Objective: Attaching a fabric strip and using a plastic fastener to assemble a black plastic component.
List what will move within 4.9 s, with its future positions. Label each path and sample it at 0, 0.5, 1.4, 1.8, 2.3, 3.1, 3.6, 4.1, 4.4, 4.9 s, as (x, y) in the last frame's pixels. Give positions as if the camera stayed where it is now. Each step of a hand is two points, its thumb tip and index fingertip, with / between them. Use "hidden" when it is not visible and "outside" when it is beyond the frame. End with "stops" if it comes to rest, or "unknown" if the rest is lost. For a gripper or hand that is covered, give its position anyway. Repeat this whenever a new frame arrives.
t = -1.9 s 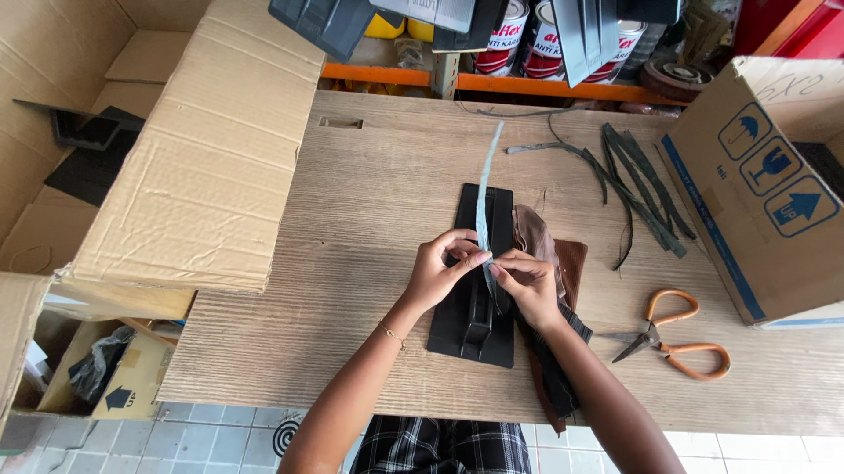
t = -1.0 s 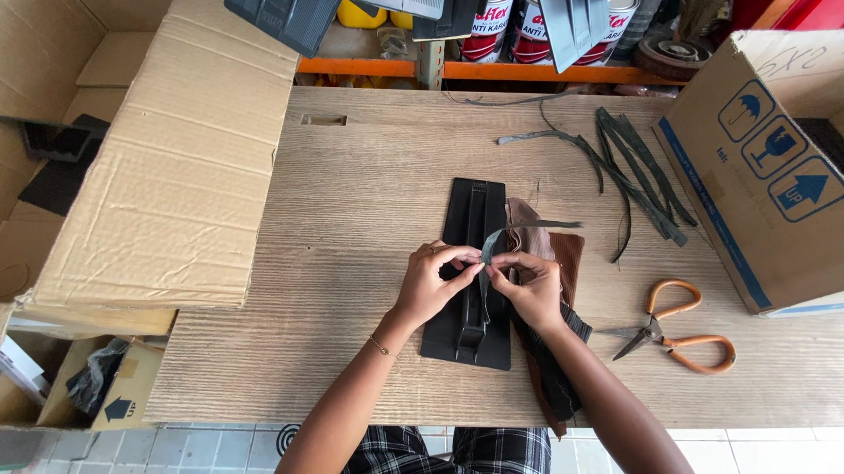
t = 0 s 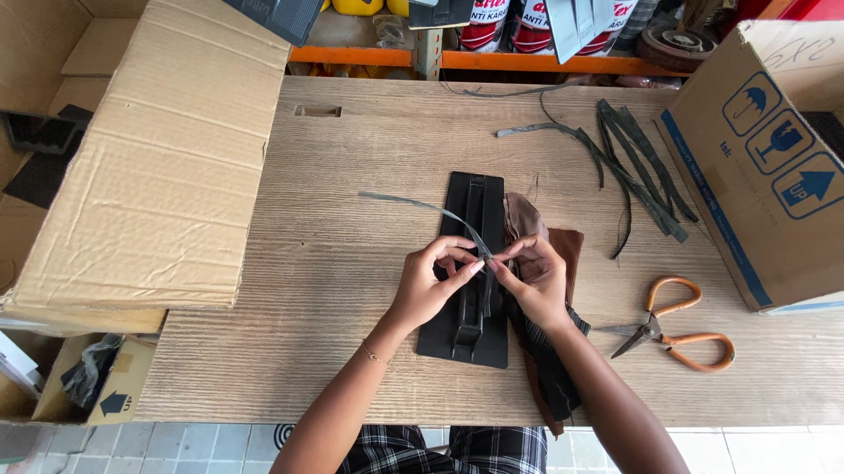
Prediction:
gray-green fabric strip: (475, 237) (476, 245) (462, 236) (495, 248) (505, 257) (536, 227) (509, 248) (509, 252) (509, 257) (500, 281)
gray-green fabric strip: hidden (540, 217) (679, 228) stops
left hand: (479, 266)/(474, 246) (470, 258)/(463, 234) (457, 255)/(449, 233) (487, 266)/(478, 246) (493, 280)/(486, 254) (465, 250)/(462, 252) (463, 306)/(461, 276) (460, 269)/(451, 263) (457, 261)/(447, 254) (461, 283)/(452, 278)
right hand: (495, 265)/(508, 251) (564, 214)/(575, 213) (700, 221)/(713, 223) (585, 208)/(569, 218) (514, 254)/(514, 238) (530, 243)/(527, 232) (504, 268)/(507, 258) (519, 259)/(517, 244) (528, 243)/(527, 227) (504, 297)/(501, 294)

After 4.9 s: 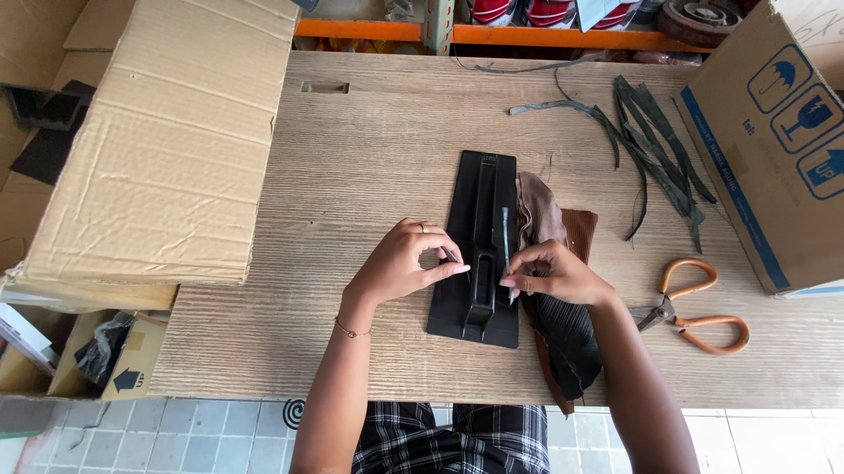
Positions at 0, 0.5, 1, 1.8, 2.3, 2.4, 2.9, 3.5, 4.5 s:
gray-green fabric strip: (504, 270) (500, 254) (494, 256) (502, 245) (494, 256) (494, 255) (508, 243) (505, 240) (499, 246)
left hand: (464, 272)/(455, 267) (498, 261)/(488, 245) (492, 253)/(476, 234) (499, 257)/(488, 232) (508, 260)/(513, 187) (509, 261)/(514, 182) (521, 251)/(503, 153) (508, 241)/(496, 172) (504, 243)/(496, 177)
right hand: (507, 287)/(504, 283) (504, 267)/(503, 257) (495, 276)/(495, 264) (504, 247)/(498, 246) (501, 256)/(502, 244) (506, 257)/(506, 244) (512, 239)/(515, 229) (541, 227)/(502, 207) (511, 238)/(507, 234)

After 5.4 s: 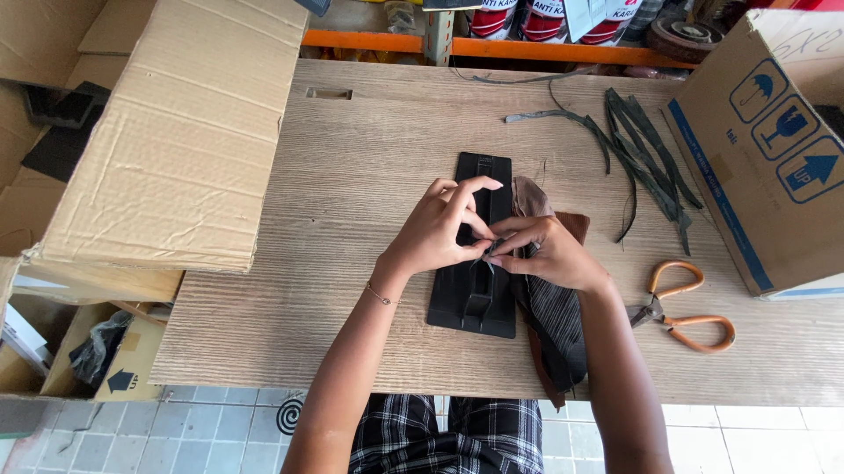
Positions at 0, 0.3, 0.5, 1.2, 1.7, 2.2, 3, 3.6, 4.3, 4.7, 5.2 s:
black plastic trowel: (476, 244) (476, 244) (476, 244) (476, 244) (476, 244) (476, 244) (482, 236) (485, 228) stops
gray-green fabric strip: (489, 253) (492, 253) (494, 250) (495, 251) (492, 245) (489, 248) (490, 239) (499, 239) (494, 234) (492, 225) (492, 219)
left hand: (493, 244)/(499, 183) (495, 241)/(500, 187) (494, 241)/(498, 188) (494, 243)/(488, 206) (495, 241)/(483, 195) (492, 241)/(480, 205) (493, 238)/(483, 217) (494, 237)/(485, 216) (490, 229)/(474, 200) (487, 223)/(464, 194) (490, 218)/(461, 189)
right hand: (496, 268)/(489, 255) (489, 261)/(491, 252) (494, 251)/(512, 249) (496, 258)/(483, 248) (511, 245)/(525, 231) (508, 233)/(502, 225) (483, 252)/(489, 244) (489, 242)/(493, 236) (501, 230)/(496, 223) (501, 220)/(498, 217) (497, 215)/(497, 208)

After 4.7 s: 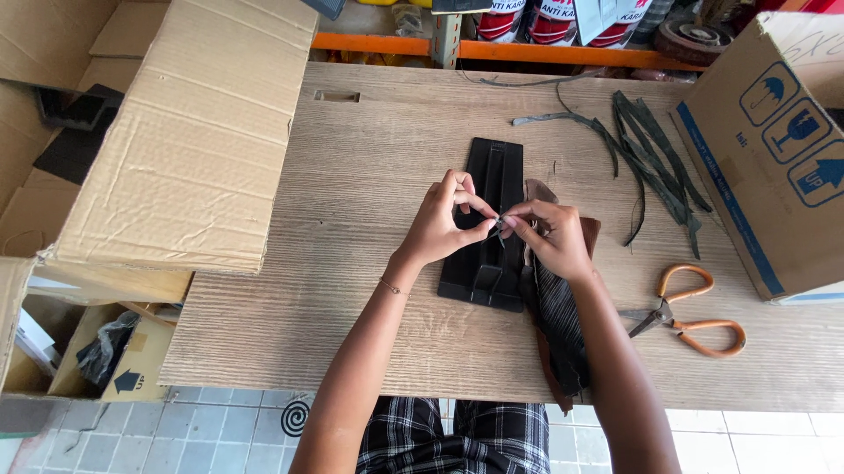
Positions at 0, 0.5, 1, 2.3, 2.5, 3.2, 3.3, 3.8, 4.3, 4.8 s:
gray-green fabric strip: (500, 225) (500, 219) (499, 220) (500, 209) (496, 209) (492, 210) (494, 211) (491, 210) (491, 213) (501, 208)
left hand: (495, 223)/(473, 194) (498, 218)/(470, 189) (497, 214)/(468, 187) (499, 210)/(473, 182) (495, 208)/(459, 180) (490, 213)/(457, 190) (489, 215)/(461, 187) (486, 215)/(459, 187) (485, 212)/(459, 187) (496, 213)/(470, 183)
right hand: (508, 220)/(505, 217) (504, 215)/(505, 208) (512, 208)/(543, 195) (503, 210)/(541, 217) (502, 208)/(545, 216) (500, 210)/(543, 207) (504, 209)/(546, 208) (501, 210)/(542, 209) (500, 213)/(535, 208) (503, 209)/(535, 220)

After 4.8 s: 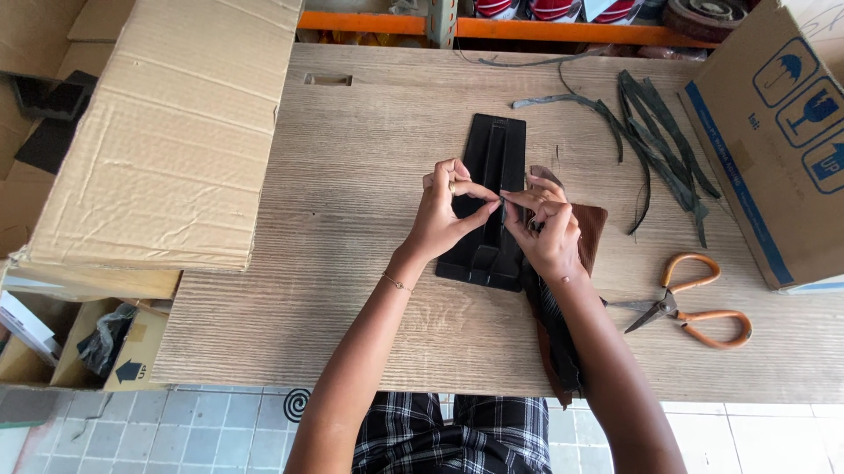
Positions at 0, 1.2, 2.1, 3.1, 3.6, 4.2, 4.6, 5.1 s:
gray-green fabric strip: (501, 199) (512, 197) (516, 203) (520, 210) (520, 210) (530, 214) stops
left hand: (496, 204)/(469, 173) (508, 203)/(482, 171) (514, 210)/(493, 191) (520, 219)/(495, 189) (523, 219)/(493, 193) (534, 229)/(515, 193) (531, 224)/(521, 215) (533, 225)/(513, 224)
right hand: (503, 199)/(536, 210) (521, 196)/(566, 192) (524, 197)/(565, 196) (523, 203)/(522, 199) (521, 193)/(527, 197) (536, 194)/(538, 197) (532, 201)/(530, 191) (532, 199)/(533, 206)

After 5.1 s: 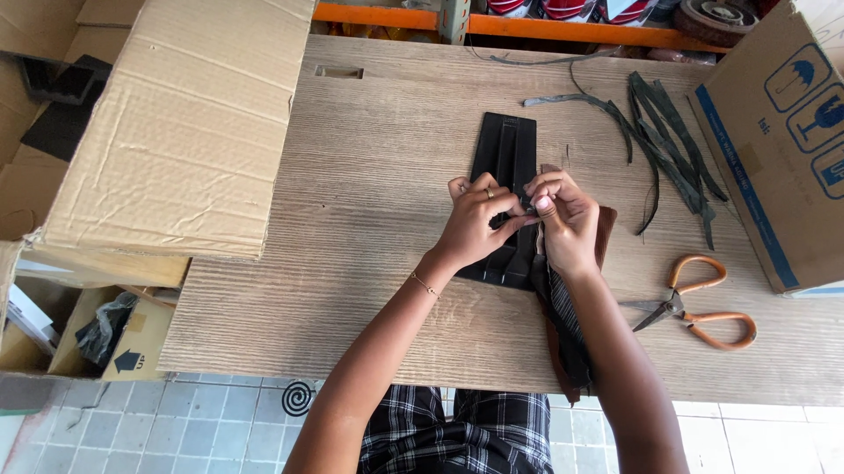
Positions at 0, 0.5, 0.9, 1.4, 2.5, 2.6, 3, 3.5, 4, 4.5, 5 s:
black plastic trowel: (501, 200) (501, 200) (501, 200) (505, 202) (507, 201) (508, 200) (505, 197) (504, 187) (528, 165) (585, 113) outside
gray-green fabric strip: (529, 208) (526, 207) (533, 216) (512, 251) (500, 280) (501, 280) (483, 281) (495, 286) (495, 286) (584, 245) (757, 165)
left hand: (533, 222)/(514, 221) (536, 228)/(517, 224) (535, 225)/(518, 223) (489, 282)/(521, 218) (517, 271)/(525, 214) (518, 271)/(525, 214) (519, 266)/(524, 209) (498, 203)/(485, 169) (513, 213)/(500, 170) (563, 190)/(533, 152) outside
right hand: (532, 196)/(533, 203) (531, 194)/(533, 200) (552, 209)/(553, 185) (527, 259)/(530, 249) (468, 337)/(485, 299) (467, 340)/(487, 304) (460, 325)/(485, 302) (524, 200)/(522, 184) (511, 218)/(534, 180) (572, 183)/(574, 153) outside/(786, 47)

